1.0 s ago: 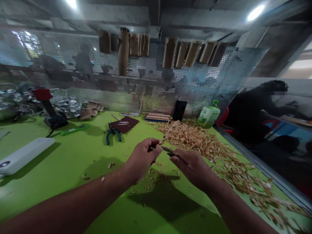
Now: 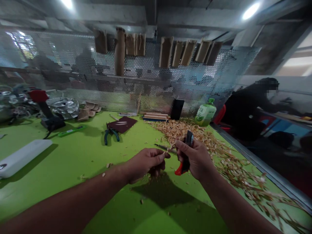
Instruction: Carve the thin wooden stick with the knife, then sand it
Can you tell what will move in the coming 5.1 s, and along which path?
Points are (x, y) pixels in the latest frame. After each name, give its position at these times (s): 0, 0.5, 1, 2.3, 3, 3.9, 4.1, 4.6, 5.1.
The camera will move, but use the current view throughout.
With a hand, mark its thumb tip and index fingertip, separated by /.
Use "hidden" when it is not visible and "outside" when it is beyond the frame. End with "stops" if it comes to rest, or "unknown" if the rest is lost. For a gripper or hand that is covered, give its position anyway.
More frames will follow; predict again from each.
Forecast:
thin carved wooden stick: (170, 149) (159, 127) (169, 120) (174, 131) (175, 132) (172, 131) (172, 133) (176, 131) (175, 131)
red and black utility knife: (186, 154) (176, 151) (190, 146) (171, 147) (171, 149) stops
left hand: (168, 157)/(167, 163) (155, 139)/(158, 141) (165, 133)/(163, 137) (166, 146)/(167, 148) (167, 146)/(165, 148) (170, 146)/(166, 145) (169, 146)/(167, 146) (168, 146)/(165, 149) (168, 145)/(163, 151)
right hand: (175, 141)/(178, 143) (168, 145)/(167, 143) (186, 127)/(182, 134) (167, 150)/(168, 150) (165, 152)/(169, 155) (166, 152)/(168, 154) (166, 151)/(170, 155) (166, 152)/(170, 155) (167, 152)/(168, 151)

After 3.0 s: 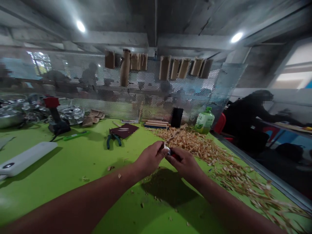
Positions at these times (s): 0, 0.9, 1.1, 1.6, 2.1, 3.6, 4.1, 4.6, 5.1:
right hand: (165, 155)/(170, 159) (167, 156)/(169, 158) (167, 155)/(171, 159) (167, 155)/(171, 159) (167, 155)/(168, 155) (168, 155)/(169, 158) (168, 156)/(169, 158) (169, 156)/(168, 153) (169, 156)/(170, 157)

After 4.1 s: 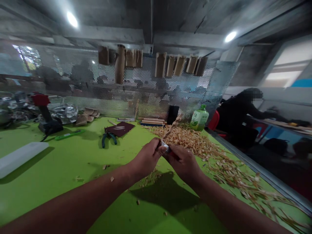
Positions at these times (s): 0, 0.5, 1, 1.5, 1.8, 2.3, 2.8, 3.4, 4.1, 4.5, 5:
thin carved wooden stick: (170, 129) (172, 132) (174, 134) (174, 135) (172, 136) (174, 136) (174, 132) (171, 131) stops

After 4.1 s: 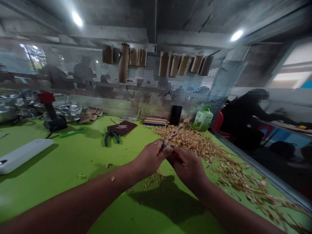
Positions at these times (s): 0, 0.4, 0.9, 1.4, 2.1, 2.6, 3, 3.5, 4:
right hand: (167, 155)/(168, 155) (168, 154)/(170, 156) (168, 153)/(169, 154) (168, 154)/(169, 156) (167, 154)/(171, 160) (167, 154)/(169, 156) (167, 154)/(170, 157) (167, 154)/(171, 159) (167, 154)/(172, 160)

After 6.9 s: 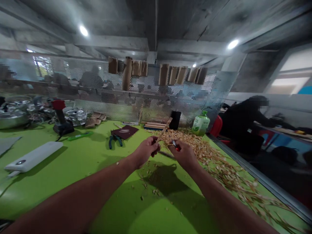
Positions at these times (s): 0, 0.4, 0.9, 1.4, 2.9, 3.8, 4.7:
thin carved wooden stick: (164, 131) (165, 132) (163, 132) (168, 132) (171, 136) (169, 132) (171, 136)
red and black utility knife: (176, 146) (174, 148) (174, 149) (170, 150) stops
left hand: (160, 144)/(160, 142) (161, 147)/(158, 142) (162, 144)/(163, 145) (165, 145)/(165, 148) (168, 150)/(161, 152) stops
right hand: (169, 146)/(170, 147) (167, 148)/(167, 149) (167, 148)/(166, 150) (166, 152)/(166, 154) (163, 154)/(164, 156) (169, 152)/(170, 154) (170, 152)/(170, 156)

